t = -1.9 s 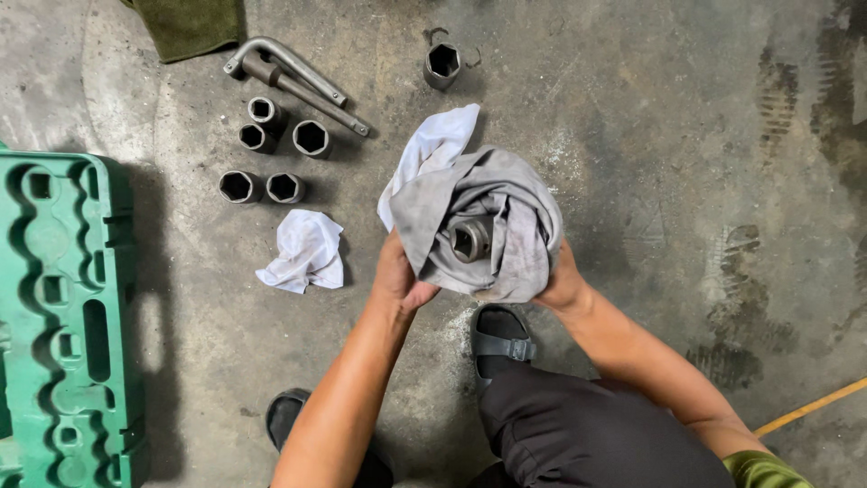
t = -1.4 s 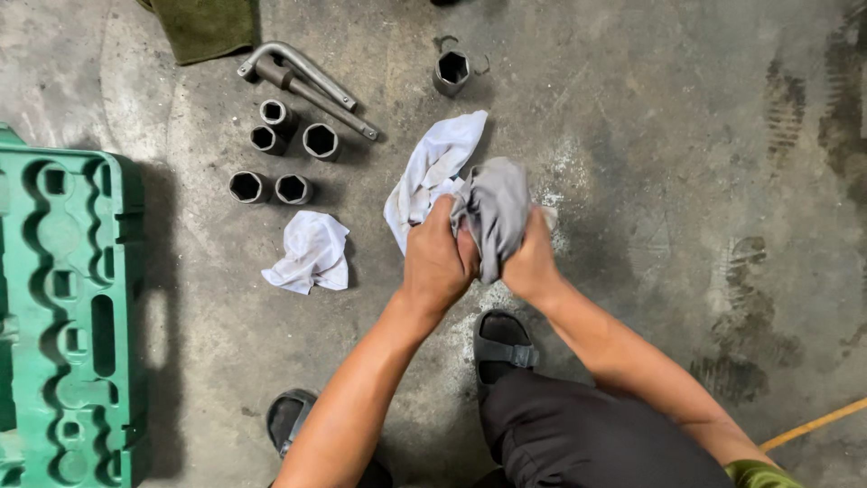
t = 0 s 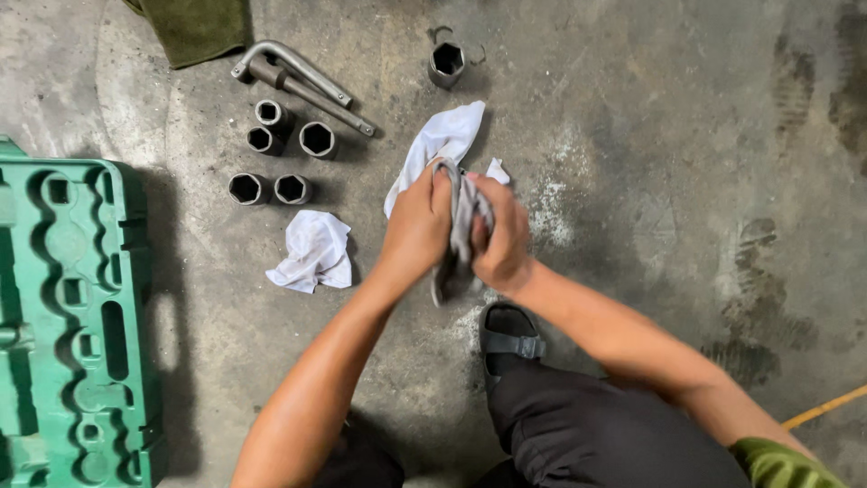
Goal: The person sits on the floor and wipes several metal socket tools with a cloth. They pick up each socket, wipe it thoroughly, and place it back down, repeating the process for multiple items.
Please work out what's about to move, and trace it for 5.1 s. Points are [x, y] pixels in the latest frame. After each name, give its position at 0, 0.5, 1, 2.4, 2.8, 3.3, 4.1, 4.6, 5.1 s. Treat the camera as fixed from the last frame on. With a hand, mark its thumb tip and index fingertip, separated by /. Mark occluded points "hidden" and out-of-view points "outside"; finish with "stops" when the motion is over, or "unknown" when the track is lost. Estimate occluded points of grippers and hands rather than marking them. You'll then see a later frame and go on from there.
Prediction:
gray cloth: [461, 224] [472, 264] [482, 197] [553, 236] [491, 215] [414, 267] [414, 244] [390, 285] [425, 239]
left hand: [442, 175]/[447, 179] [474, 221]/[463, 203] [464, 149]/[459, 137] [447, 111]/[499, 102] [459, 170]/[498, 144] [428, 158]/[448, 142] [466, 175]/[487, 190] [423, 155]/[445, 140] [413, 167]/[437, 153]
right hand: [478, 214]/[475, 182] [485, 183]/[456, 181] [510, 76]/[486, 64] [682, 267]/[683, 171] [527, 256]/[552, 159] [472, 146]/[479, 154] [410, 208]/[442, 195] [446, 174]/[470, 176] [445, 154]/[433, 167]

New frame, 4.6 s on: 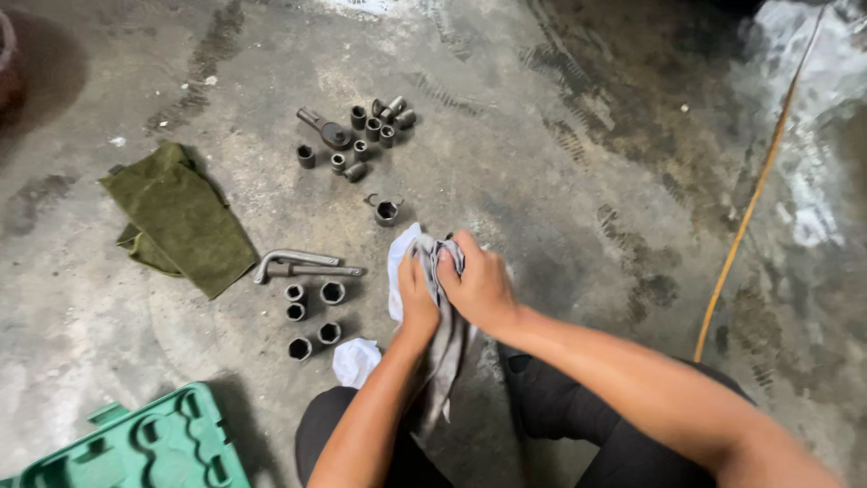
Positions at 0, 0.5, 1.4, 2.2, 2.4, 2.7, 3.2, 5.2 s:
gray cloth: [444, 325] [447, 295] [435, 293] [450, 284] [432, 291] [451, 293] [444, 271] hidden
right hand: [448, 255]/[456, 252] [437, 250]/[433, 260] [431, 267]/[439, 251] [445, 236]/[435, 244] [434, 262]/[445, 251] [450, 244]/[437, 250] [455, 247]/[456, 245] unknown

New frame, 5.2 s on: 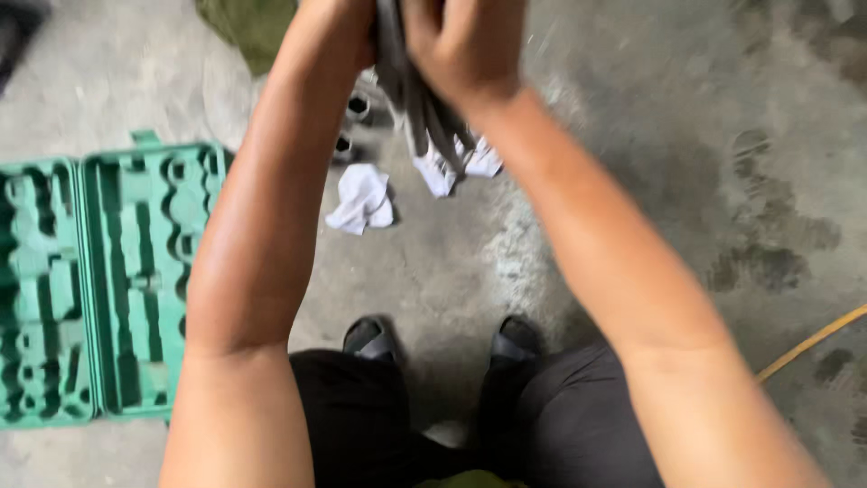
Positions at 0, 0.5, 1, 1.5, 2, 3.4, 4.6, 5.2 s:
gray cloth: hidden hidden [423, 42] outside [444, 18] [439, 19] outside [455, 30]

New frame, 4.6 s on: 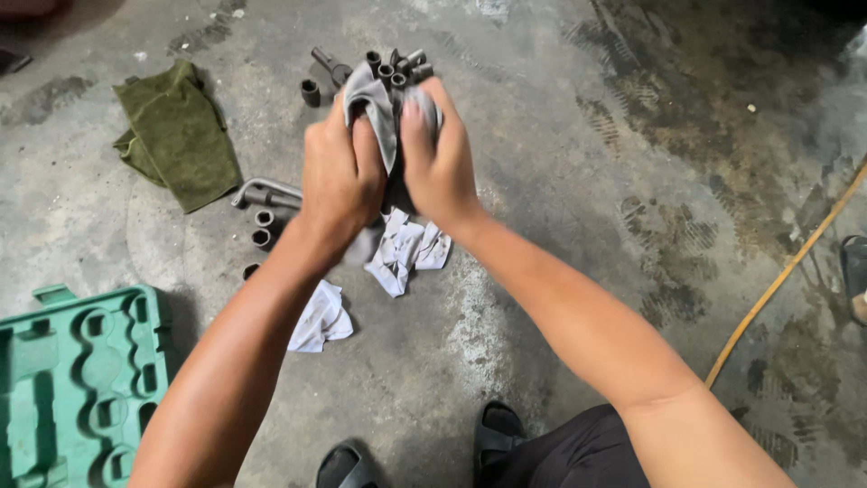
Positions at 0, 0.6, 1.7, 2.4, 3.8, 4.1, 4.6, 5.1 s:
gray cloth: [385, 136] [394, 164] [428, 195] [450, 310] stops
large metal socket: hidden [386, 127] [346, 142] [335, 322] [122, 145] [165, 146] [274, 169] hidden
small white cloth: [321, 319] [321, 319] [321, 319] [316, 300] [368, 134] [369, 148] [357, 206] [319, 227]
left hand: [363, 127]/[364, 98] [324, 139]/[321, 103] [361, 161]/[350, 125] [344, 336]/[335, 311] [134, 153]/[198, 79] [171, 164]/[236, 81] [312, 202]/[358, 156] [373, 238]/[367, 214]
right hand: [408, 104]/[400, 112] [428, 87]/[423, 108] [471, 85]/[466, 93] [421, 200]/[421, 184] [587, 51]/[561, 62] [546, 39]/[522, 42] [409, 149]/[350, 168] [341, 205]/[350, 175]

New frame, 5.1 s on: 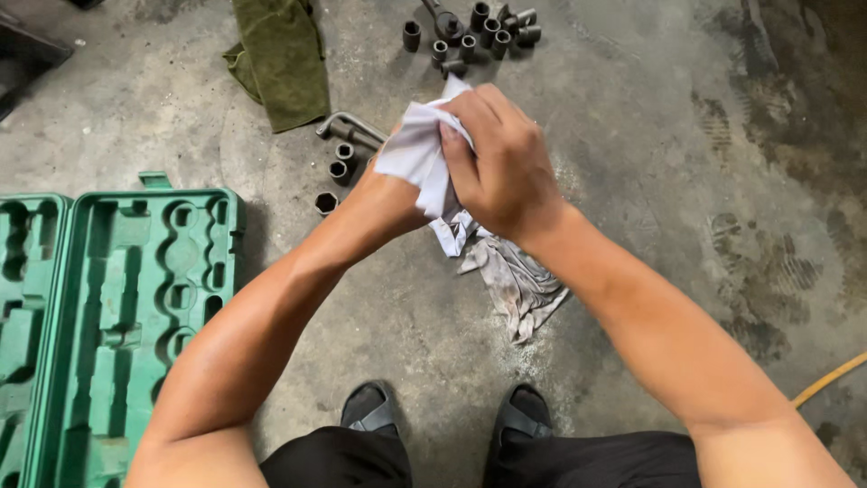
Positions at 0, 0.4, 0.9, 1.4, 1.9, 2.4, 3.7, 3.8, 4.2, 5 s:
large metal socket: hidden hidden hidden [435, 166] [424, 306] hidden [494, 185] [494, 188] [483, 181] [465, 169]
small white cloth: [427, 149] [468, 166] [448, 200] [489, 131] [451, 301] [463, 243] [521, 195] [527, 192] [517, 158] [505, 180]
left hand: [471, 177]/[472, 150] [457, 173]/[454, 170] [468, 239]/[475, 230] [447, 190]/[445, 175] [412, 355]/[434, 346] [446, 219]/[444, 209] [524, 205]/[489, 105] [515, 204]/[492, 143] [493, 130]/[492, 142] [446, 142]/[462, 139]
right hand: [448, 135]/[462, 106] [471, 114]/[453, 134] [461, 192]/[467, 183] [517, 126]/[491, 123] [466, 313]/[464, 307] [488, 209]/[473, 224] [531, 163]/[494, 155] [539, 156]/[505, 163] [531, 130]/[516, 147] [527, 130]/[490, 135]

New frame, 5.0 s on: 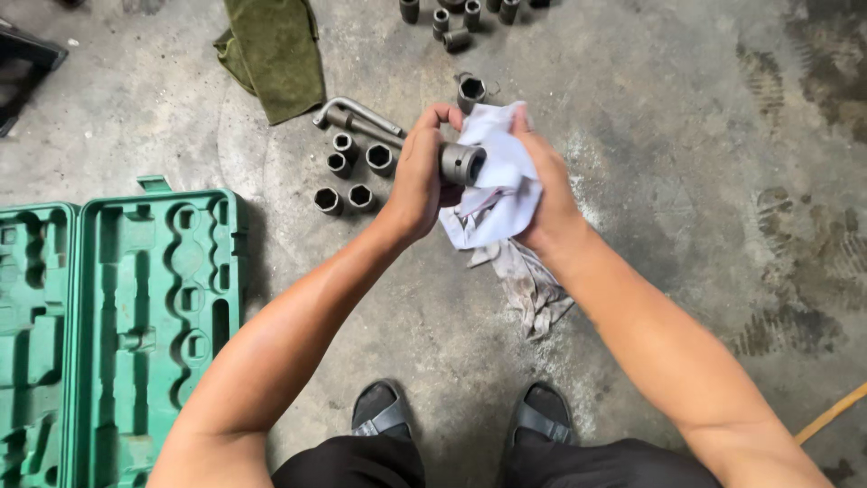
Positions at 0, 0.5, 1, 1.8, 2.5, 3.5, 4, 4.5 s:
large metal socket: [461, 164] [459, 169] [457, 176] [468, 231] [469, 194] [518, 153] hidden hidden
small white cloth: [499, 183] [489, 163] [605, 172] [512, 232] [500, 193] [503, 176] [503, 148] [533, 137]
left hand: [437, 135]/[457, 130] [468, 141]/[497, 133] [425, 139]/[464, 96] [452, 198]/[484, 146] [436, 167]/[464, 112] [440, 126]/[485, 120] [495, 111]/[543, 125] [522, 115]/[561, 116]
right hand: [529, 117]/[487, 125] [510, 148]/[498, 158] [646, 91]/[589, 112] [480, 176]/[463, 198] [501, 145]/[467, 151] [551, 135]/[503, 136] [488, 202]/[520, 137] [519, 186]/[565, 96]

